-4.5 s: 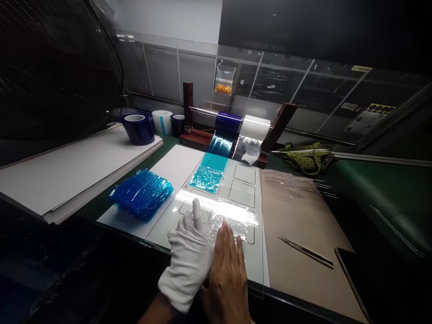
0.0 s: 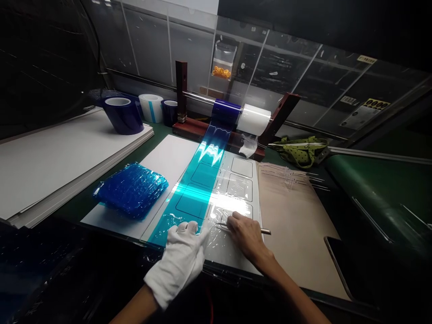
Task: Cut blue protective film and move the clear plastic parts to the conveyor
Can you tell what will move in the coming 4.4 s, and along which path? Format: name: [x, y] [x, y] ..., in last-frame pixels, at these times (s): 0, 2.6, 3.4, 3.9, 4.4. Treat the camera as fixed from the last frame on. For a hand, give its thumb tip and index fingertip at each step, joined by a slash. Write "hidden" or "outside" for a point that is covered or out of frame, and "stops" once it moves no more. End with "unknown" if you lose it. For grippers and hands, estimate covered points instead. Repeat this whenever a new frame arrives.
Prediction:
craft knife with cream handle: [244, 229] [279, 206] [261, 235] [273, 238] [277, 233]
right hand: [232, 222]/[232, 229] [262, 204]/[264, 202] [258, 234]/[258, 241] [270, 236]/[270, 244] [271, 227]/[268, 234]

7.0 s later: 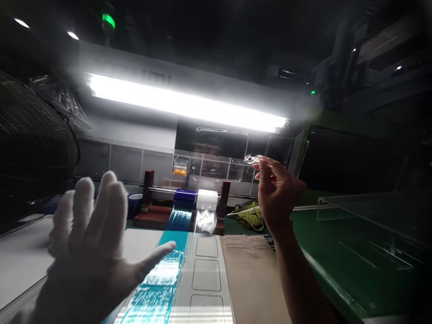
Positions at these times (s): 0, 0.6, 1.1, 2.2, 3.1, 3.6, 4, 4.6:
clear plastic plate: [220, 155] [186, 169] [189, 196] outside outside outside outside outside
clear plastic plate: [287, 162] [265, 162] [260, 183] outside [266, 310] [259, 290] stops
small clear plastic sprue: [253, 160] [219, 167] [218, 193] outside [235, 294] [239, 276] stops
right hand: [262, 163]/[257, 159] [217, 180]/[211, 171] [215, 205]/[208, 197] outside/[217, 317] outside/[260, 277] outside/[260, 318] outside unknown

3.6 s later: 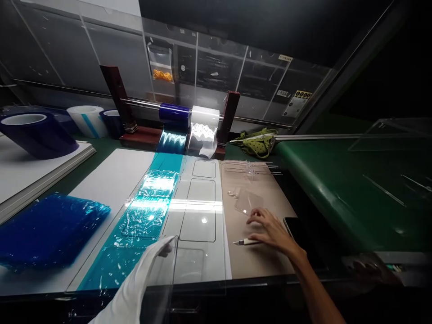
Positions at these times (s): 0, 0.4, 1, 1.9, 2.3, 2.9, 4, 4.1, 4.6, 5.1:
craft knife with cream handle: [251, 241] [251, 249] outside outside [264, 252] [256, 243] stops
clear plastic plate: [161, 279] [159, 311] outside outside outside [176, 299] hidden hidden hidden hidden
clear plastic plate: [250, 202] [250, 202] [250, 202] [250, 202] [250, 202] [250, 202] [250, 202] [245, 209] [208, 261] [200, 274]
small clear plastic sprue: [233, 193] [233, 193] [233, 193] [233, 193] [233, 193] [233, 193] [233, 193] [233, 192] [225, 264] [215, 279]
left hand: [179, 279]/[178, 250] outside/[180, 258] outside/[137, 310] outside/[158, 283] outside/[172, 280] [143, 250]/[207, 256] [145, 257]/[193, 278] [142, 257]/[195, 274] [219, 306]/[183, 217] [188, 316]/[185, 244]
right hand: [249, 236]/[247, 224] [247, 246]/[238, 252] unknown

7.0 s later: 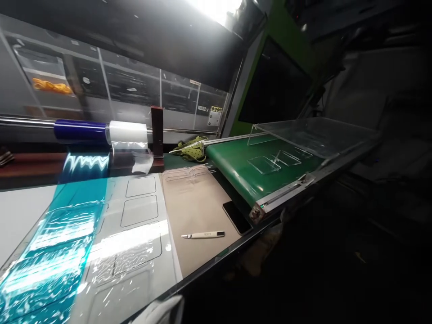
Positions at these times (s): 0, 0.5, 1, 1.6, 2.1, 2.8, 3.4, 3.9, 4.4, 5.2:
craft knife with cream handle: [204, 235] [204, 235] [200, 228] outside outside [204, 244] [209, 223] [209, 223] [209, 223] [202, 217]
clear plastic plate: hidden hidden outside outside outside outside [129, 277] hidden hidden hidden

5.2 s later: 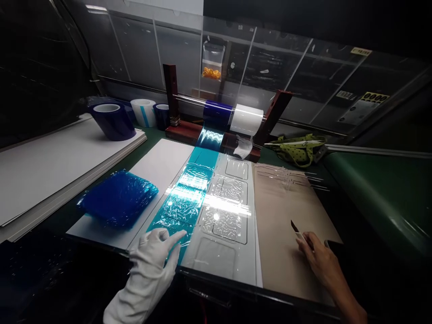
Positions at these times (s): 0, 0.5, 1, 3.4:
craft knife with cream handle: [302, 239] [231, 242] [229, 237] [202, 226]
right hand: [296, 238]/[297, 240] [225, 238]/[222, 238] [220, 231]/[221, 240] [208, 225]/[203, 230]

